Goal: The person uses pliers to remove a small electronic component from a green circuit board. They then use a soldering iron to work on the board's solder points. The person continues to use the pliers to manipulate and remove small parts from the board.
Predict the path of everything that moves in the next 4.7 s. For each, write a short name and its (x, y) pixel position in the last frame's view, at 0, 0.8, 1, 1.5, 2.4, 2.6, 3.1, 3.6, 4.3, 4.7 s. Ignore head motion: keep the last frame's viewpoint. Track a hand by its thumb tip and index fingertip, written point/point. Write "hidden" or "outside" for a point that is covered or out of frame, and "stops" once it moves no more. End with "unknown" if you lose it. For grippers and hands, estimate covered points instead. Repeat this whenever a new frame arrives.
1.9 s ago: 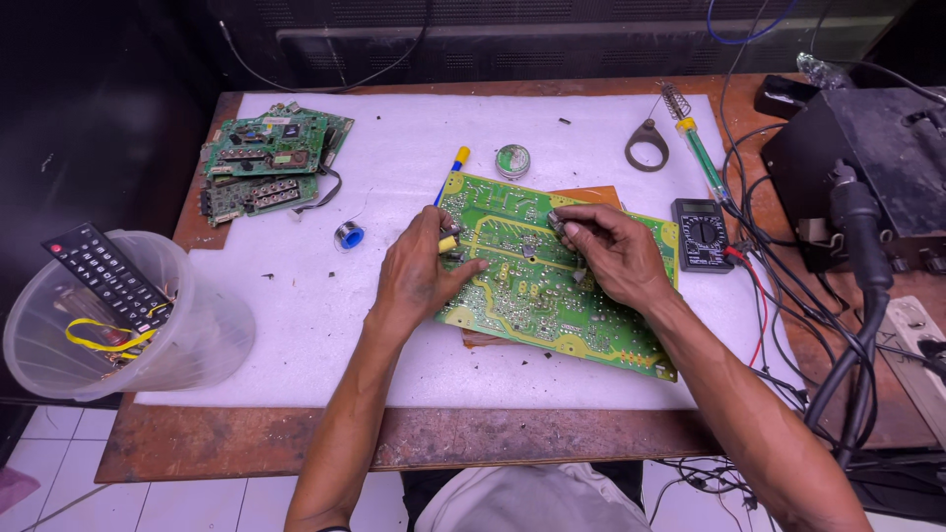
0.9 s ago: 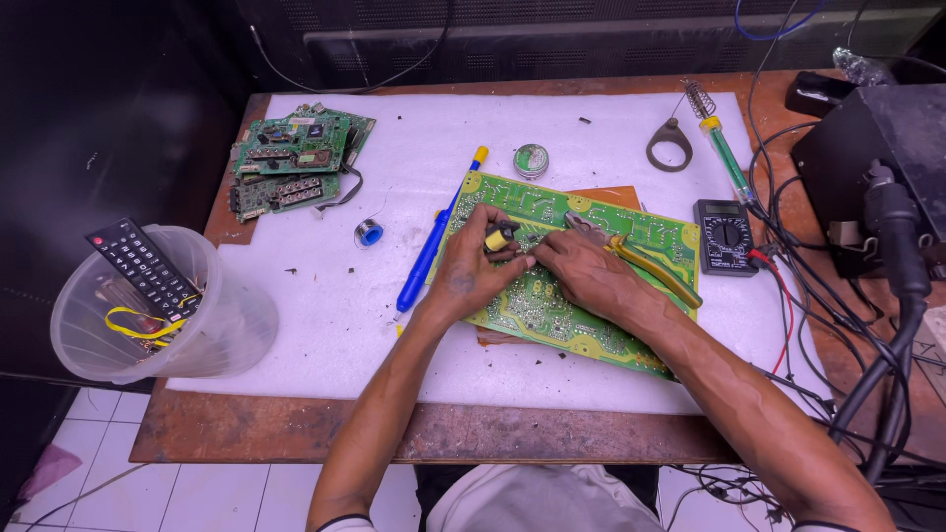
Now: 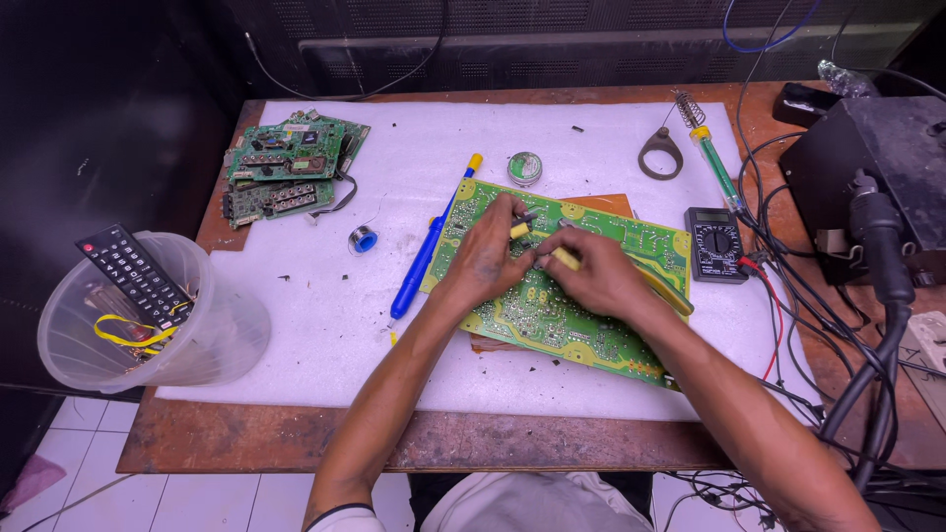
small yellow and black transformer: (520, 228) (501, 244) (497, 246) (349, 278) (491, 246) (525, 258) (542, 245) (540, 246) (530, 248) (528, 238)
small fragment with yellow tape: (565, 257) (555, 253) (553, 252) (415, 241) hidden hidden hidden hidden hidden hidden
left hand: (532, 256)/(525, 217) (505, 250)/(504, 230) (513, 248)/(505, 227) (332, 273)/(341, 262) (480, 248)/(478, 235) (511, 255)/(514, 248) (546, 265)/(537, 237) (548, 257)/(541, 232) (526, 257)/(518, 223) (525, 250)/(518, 217)
right hand: (542, 261)/(539, 249) (535, 269)/(528, 265) (533, 255)/(527, 251) (407, 214)/(396, 218) (507, 255)/(501, 231) (544, 259)/(535, 245) (568, 241)/(561, 226) (550, 251)/(563, 238) (535, 266)/(542, 245) (535, 258)/(535, 242)

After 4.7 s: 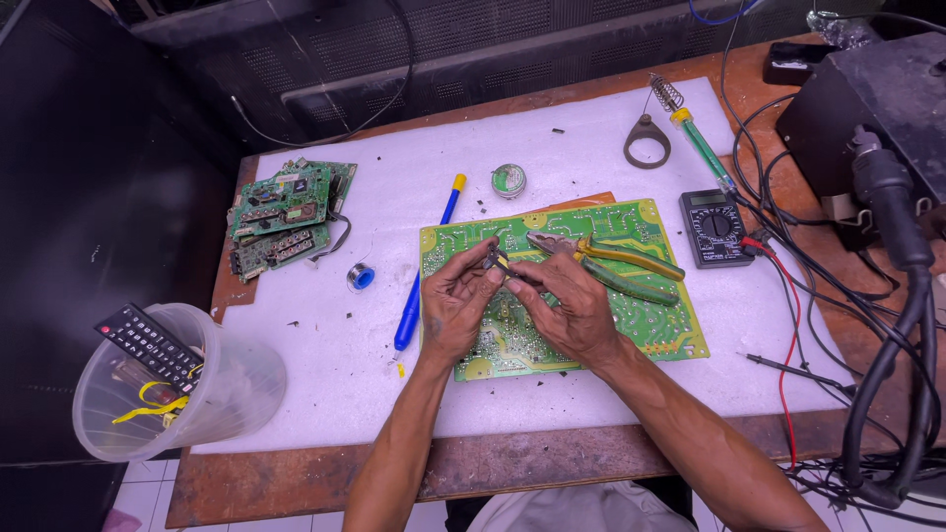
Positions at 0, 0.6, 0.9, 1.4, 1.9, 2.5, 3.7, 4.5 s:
small yellow and black transformer: (501, 262) (504, 270) (499, 271) (494, 274) (500, 271) (502, 271) (475, 246) (455, 265)
pliers with yellow and green handles: (594, 257) (588, 258) (586, 255) (560, 281) (582, 250) (581, 279) (567, 271) (554, 281)
left hand: (501, 273)/(491, 240) (506, 285)/(500, 261) (499, 284)/(492, 257) (494, 283)/(453, 221) (496, 283)/(460, 229) (507, 289)/(503, 258) (479, 255)/(480, 235) (424, 204)/(470, 238)
right hand: (510, 282)/(506, 266) (593, 293)/(596, 246) (605, 285)/(593, 251) (573, 309)/(562, 279) (595, 281)/(590, 242) (590, 304)/(591, 277) (571, 305)/(601, 312) (581, 313)/(577, 256)

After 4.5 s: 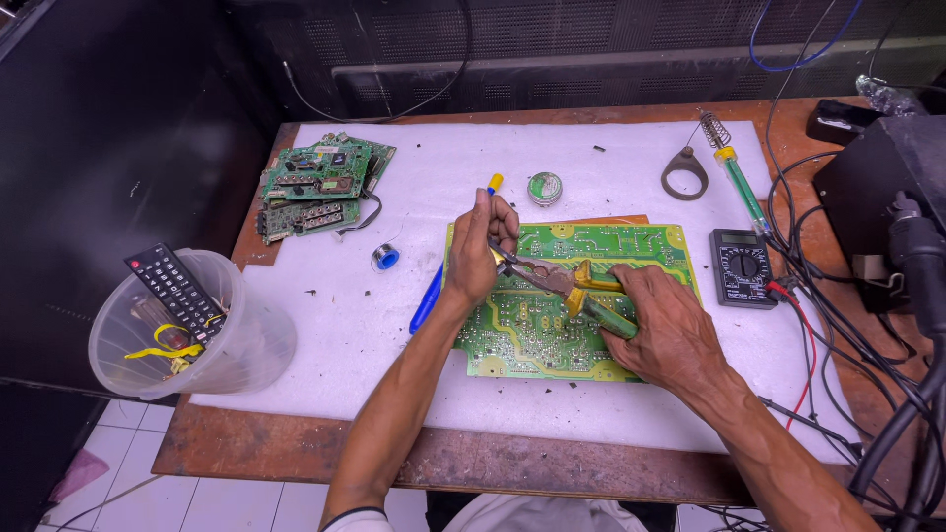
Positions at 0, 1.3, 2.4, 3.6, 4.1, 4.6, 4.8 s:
small yellow and black transformer: (498, 257) (482, 257) (490, 269) (545, 264) (532, 265) (509, 270) (489, 267)
pliers with yellow and green handles: (582, 291) (587, 307) (582, 295) (645, 305) (645, 305) (578, 301) (593, 280)
left hand: (480, 191)/(516, 234) (431, 196)/(473, 209) (441, 205)/(486, 212) (523, 258)/(534, 252) (529, 280)/(523, 252) (492, 253)/(517, 245) (481, 247)/(504, 242)
right hand: (606, 325)/(613, 270) (613, 326)/(621, 331) (603, 320)/(625, 316) (569, 267)/(548, 268) (577, 294)/(584, 245) (595, 328)/(606, 315) (615, 309)/(626, 312)

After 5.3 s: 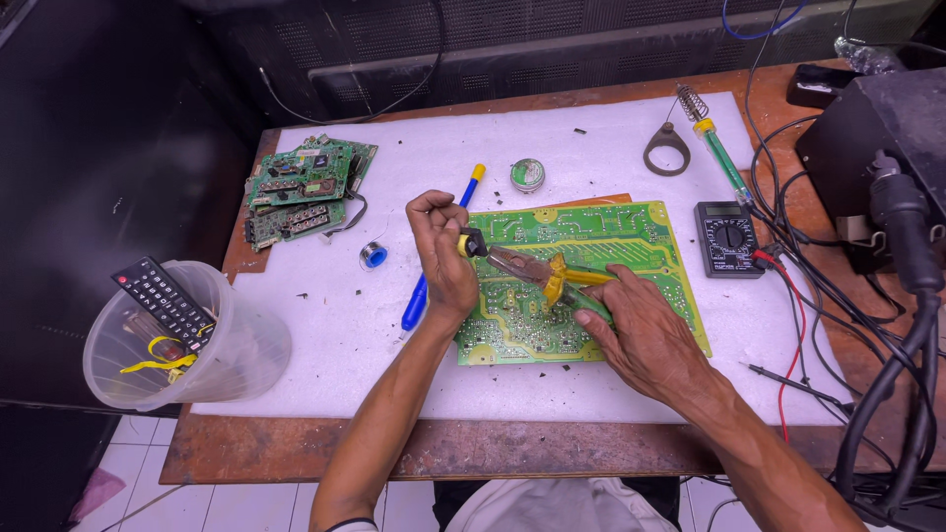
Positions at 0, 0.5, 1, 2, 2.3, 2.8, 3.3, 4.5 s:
small yellow and black transformer: (470, 244) (481, 247) (483, 244) (480, 254) (470, 238) (474, 234) (459, 228) (472, 260)
pliers with yellow and green handles: (563, 282) (565, 272) (567, 274) (567, 283) (581, 266) (568, 276) (590, 277) (590, 277)
left hand: (449, 223)/(446, 201) (463, 226)/(458, 204) (470, 221)/(467, 198) (471, 192)/(506, 228) (447, 181)/(492, 201) (473, 217)/(476, 199) (454, 233)/(463, 194) (465, 266)/(460, 244)
right hand: (577, 315)/(593, 308) (576, 310)/(595, 296) (568, 318)/(608, 292) (585, 309)/(588, 257) (604, 296)/(608, 239) (562, 315)/(583, 258) (483, 275)/(484, 269) (486, 277)/(472, 241)

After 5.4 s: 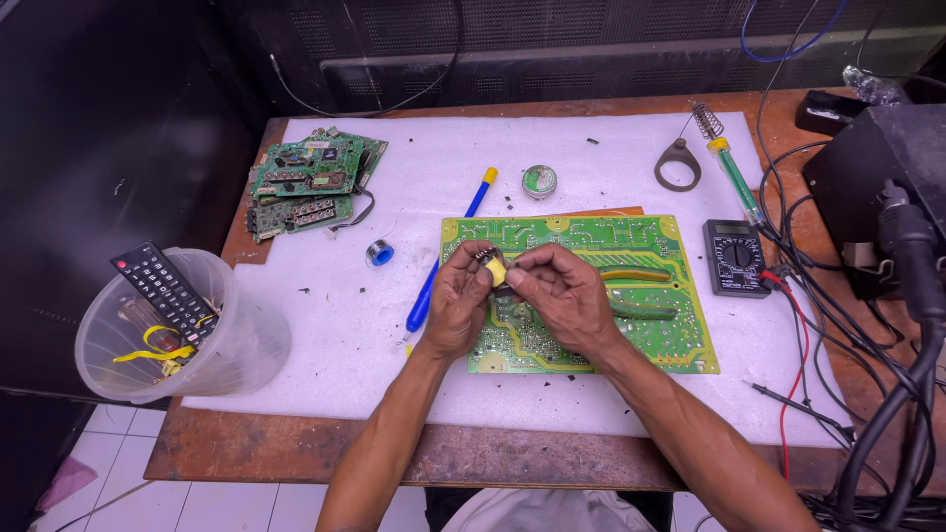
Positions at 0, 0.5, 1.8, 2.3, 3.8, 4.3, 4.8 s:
small yellow and black transformer: (494, 269) (472, 241) (446, 270) (526, 266) (516, 268) (515, 275) (513, 276)
pliers with yellow and green handles: (609, 288) (609, 288) (609, 288) (586, 287) (610, 266) stops
dark ferrite core piece: (503, 290) (512, 268) (514, 288) hidden hidden hidden hidden
left hand: (485, 266)/(494, 248) (469, 241)/(470, 211) (451, 283)/(430, 258) (537, 283)/(522, 256) (533, 304)/(528, 240) (522, 280)/(517, 272) (520, 283)/(515, 273)
right hand: (513, 275)/(514, 265) (525, 264)/(530, 232) (477, 279)/(467, 260) (602, 316)/(611, 294) (621, 296)/(636, 291) (615, 301)/(635, 297) (613, 302)/(635, 300)

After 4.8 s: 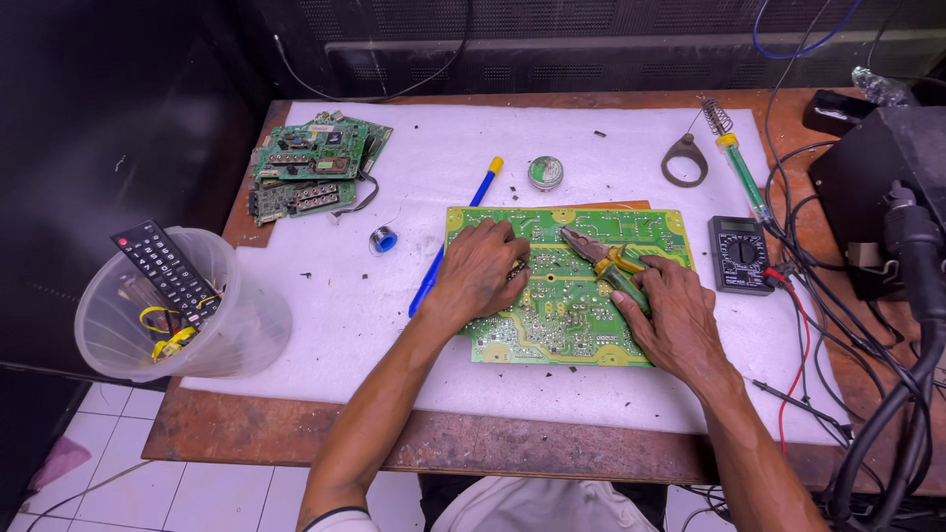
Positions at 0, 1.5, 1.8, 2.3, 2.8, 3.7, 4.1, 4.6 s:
small yellow and black transformer: (516, 266) (511, 271) (519, 258) (524, 247) (531, 267) (526, 268) stops
pliers with yellow and green handles: (612, 265) (595, 270) (611, 263) (625, 276) (609, 286) (610, 270) (610, 277) (609, 277)
left hand: (524, 273)/(519, 263) (517, 289)/(515, 259) (523, 268)/(529, 239) (530, 259)/(526, 234) (538, 281)/(545, 253) (527, 283)/(499, 201) (514, 269)/(508, 204) (517, 271)/(533, 227)
right hand: (617, 295)/(638, 294) (598, 302)/(616, 296) (618, 295)/(629, 292) (632, 309)/(635, 311) (612, 313)/(625, 307) (615, 297)/(636, 288) (613, 316)/(633, 299) (615, 315)/(643, 301)

